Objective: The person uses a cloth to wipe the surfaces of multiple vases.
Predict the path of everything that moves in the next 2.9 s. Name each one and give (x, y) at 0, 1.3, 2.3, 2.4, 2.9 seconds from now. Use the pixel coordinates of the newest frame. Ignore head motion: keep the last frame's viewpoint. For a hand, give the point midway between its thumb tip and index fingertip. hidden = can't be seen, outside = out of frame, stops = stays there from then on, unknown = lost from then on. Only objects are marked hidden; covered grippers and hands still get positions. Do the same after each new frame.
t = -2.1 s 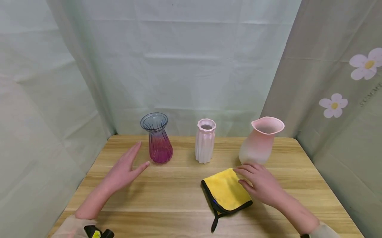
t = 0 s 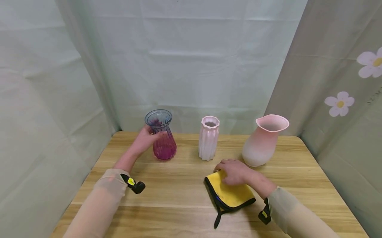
yellow cloth with black trim: (229, 191) (233, 198) (207, 169) (200, 166) (184, 143)
right hand: (213, 176) (216, 187) (198, 160) (194, 157) (182, 135)

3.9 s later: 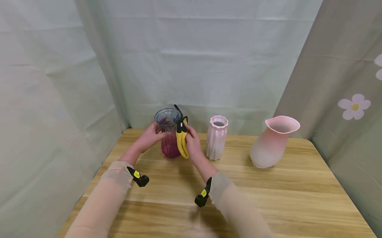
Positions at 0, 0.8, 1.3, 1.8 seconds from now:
yellow cloth with black trim: (182, 139) (176, 140) (179, 145) (179, 147)
right hand: (178, 128) (172, 125) (175, 133) (176, 136)

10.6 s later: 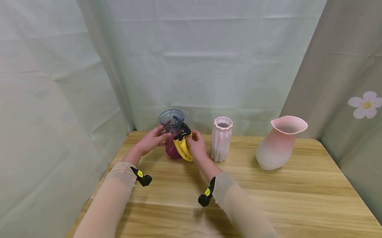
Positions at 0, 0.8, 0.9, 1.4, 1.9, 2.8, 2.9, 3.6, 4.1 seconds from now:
yellow cloth with black trim: (183, 144) (180, 136) (180, 138) (184, 149) (184, 149) (181, 134) (183, 135) (191, 141) (192, 141)
right hand: (180, 134) (178, 126) (177, 127) (181, 139) (181, 139) (181, 124) (182, 124) (190, 131) (191, 131)

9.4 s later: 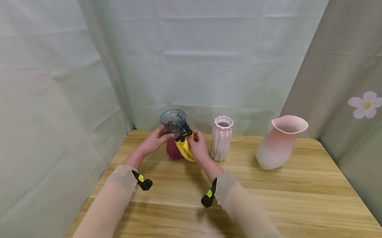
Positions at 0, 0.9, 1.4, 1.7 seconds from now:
yellow cloth with black trim: (184, 145) (192, 146) stops
right hand: (181, 134) (191, 137) stops

